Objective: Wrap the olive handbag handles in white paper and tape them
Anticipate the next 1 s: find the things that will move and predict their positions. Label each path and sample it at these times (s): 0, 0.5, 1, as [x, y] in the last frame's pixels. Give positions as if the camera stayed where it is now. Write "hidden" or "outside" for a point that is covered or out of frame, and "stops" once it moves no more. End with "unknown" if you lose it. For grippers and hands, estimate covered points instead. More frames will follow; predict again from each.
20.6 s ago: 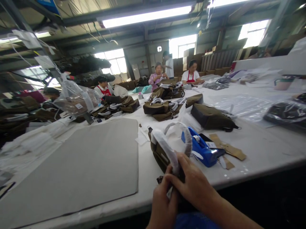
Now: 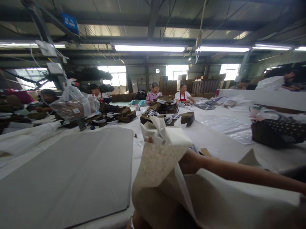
olive handbag with white-wrapped handles: hidden [175, 218] [185, 168]

